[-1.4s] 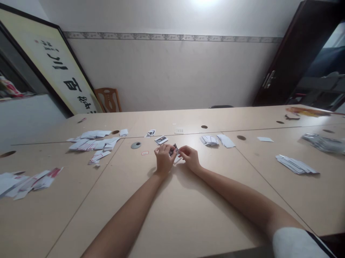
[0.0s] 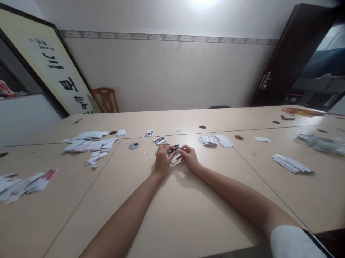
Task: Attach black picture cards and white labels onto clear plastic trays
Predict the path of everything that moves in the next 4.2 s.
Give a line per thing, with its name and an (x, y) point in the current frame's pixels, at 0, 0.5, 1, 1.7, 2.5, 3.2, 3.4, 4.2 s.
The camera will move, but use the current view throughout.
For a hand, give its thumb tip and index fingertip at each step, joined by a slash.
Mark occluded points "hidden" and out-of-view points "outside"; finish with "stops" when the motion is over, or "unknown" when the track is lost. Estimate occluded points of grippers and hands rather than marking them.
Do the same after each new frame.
left hand: (175, 150)/(174, 149) (174, 149)/(174, 149) (173, 150)/(173, 150) (172, 150)/(173, 149) (167, 148)/(168, 146) (163, 147)/(164, 146) (163, 147)/(163, 146) (160, 146)/(159, 146)

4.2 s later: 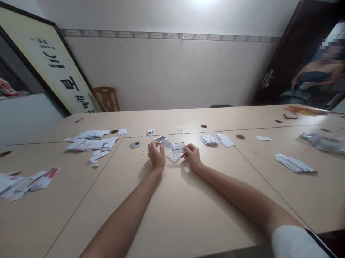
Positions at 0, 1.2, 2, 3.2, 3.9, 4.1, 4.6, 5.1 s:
black picture card: (178, 146) (207, 143) (177, 146) (190, 130) (191, 133) stops
clear plastic tray: (175, 156) (175, 156) (172, 153) (176, 148) (178, 147) (179, 144) (177, 145) (181, 148)
left hand: (160, 145)/(160, 145) (166, 148)/(166, 147) (178, 152)/(181, 151) (181, 152)/(172, 141) (176, 148)/(174, 145) (178, 149)/(173, 139) (176, 147)/(175, 142) (179, 150)/(181, 148)
right hand: (184, 149)/(186, 150) (208, 139)/(211, 139) (179, 146)/(181, 148) (183, 143)/(192, 134) (185, 143)/(193, 137) (185, 143)/(194, 138) (183, 143)/(193, 137) (182, 146)/(192, 138)

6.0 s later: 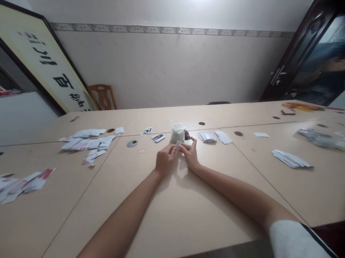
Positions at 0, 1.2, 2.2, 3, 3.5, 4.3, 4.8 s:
black picture card: (187, 135) (187, 135) (186, 134) (184, 106) (184, 120) (189, 123) (190, 123)
clear plastic tray: (178, 146) (179, 148) (177, 149) (176, 128) (181, 131) (187, 134) (187, 135)
left hand: (176, 148)/(178, 147) (179, 151)/(181, 148) (174, 148)/(173, 146) (175, 121)/(170, 115) (176, 112)/(172, 115) (184, 121)/(176, 117) (182, 119)/(176, 118)
right hand: (180, 145)/(188, 137) (183, 143)/(188, 139) (180, 147)/(187, 137) (188, 102)/(192, 105) (186, 114)/(194, 118) (190, 116)/(200, 121) (191, 115)/(199, 122)

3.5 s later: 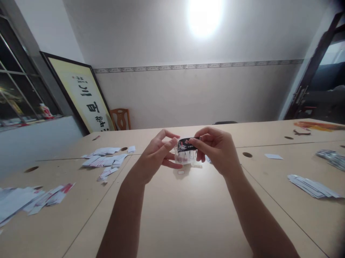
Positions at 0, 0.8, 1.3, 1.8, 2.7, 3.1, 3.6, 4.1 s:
left hand: (181, 139)/(178, 140) (186, 146)/(181, 142) (185, 145)/(181, 142) stops

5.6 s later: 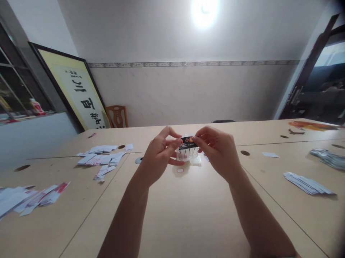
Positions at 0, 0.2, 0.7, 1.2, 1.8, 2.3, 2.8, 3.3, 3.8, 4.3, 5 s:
left hand: (189, 140)/(179, 141) (189, 139)/(178, 141) (187, 138)/(178, 140) (186, 138)/(178, 139) (186, 137)/(176, 139) (185, 137)/(177, 138) (188, 139)/(179, 142) (188, 140)/(179, 143) (189, 140)/(180, 143) (187, 139)/(178, 141) (190, 152)/(176, 137)
right hand: (193, 138)/(196, 142) (193, 137)/(197, 143) (195, 137)/(198, 143) (194, 139)/(193, 143) (192, 140)/(190, 143) (195, 138)/(195, 142) (197, 136)/(199, 141) (196, 135)/(198, 141) (195, 136)/(198, 142) (196, 134)/(205, 136) (198, 140)/(196, 134)

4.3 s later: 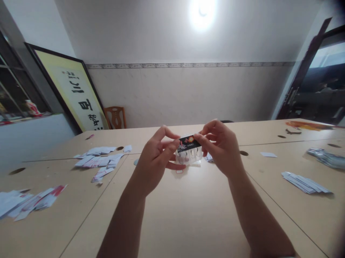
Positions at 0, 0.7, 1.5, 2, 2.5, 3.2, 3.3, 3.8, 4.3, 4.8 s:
black picture card: (189, 143) (185, 141) (186, 139) (189, 136) (248, 154) (261, 169) stops
clear plastic tray: (189, 152) (188, 151) (188, 149) (191, 144) (250, 160) (264, 173) stops
clear plastic tray: (195, 163) (195, 163) (195, 163) (195, 163) (195, 163) (195, 163) (195, 163) (194, 160) (195, 160) (187, 168)
left hand: (186, 140)/(177, 142) (189, 153)/(175, 138) (183, 146)/(176, 136) (192, 143)/(181, 132) (177, 138)/(169, 130) (165, 130)/(161, 131) (170, 134)/(166, 133) (182, 163)/(176, 153) (187, 156)/(178, 147) (168, 159)/(168, 158)
right hand: (195, 135)/(204, 137) (197, 141)/(195, 135) (198, 134)/(196, 134) (180, 149)/(188, 128) (244, 161)/(252, 152) (237, 159)/(241, 152) (218, 161)/(219, 154) (197, 165)/(195, 157) (193, 165)/(196, 156) (188, 164)/(190, 160)

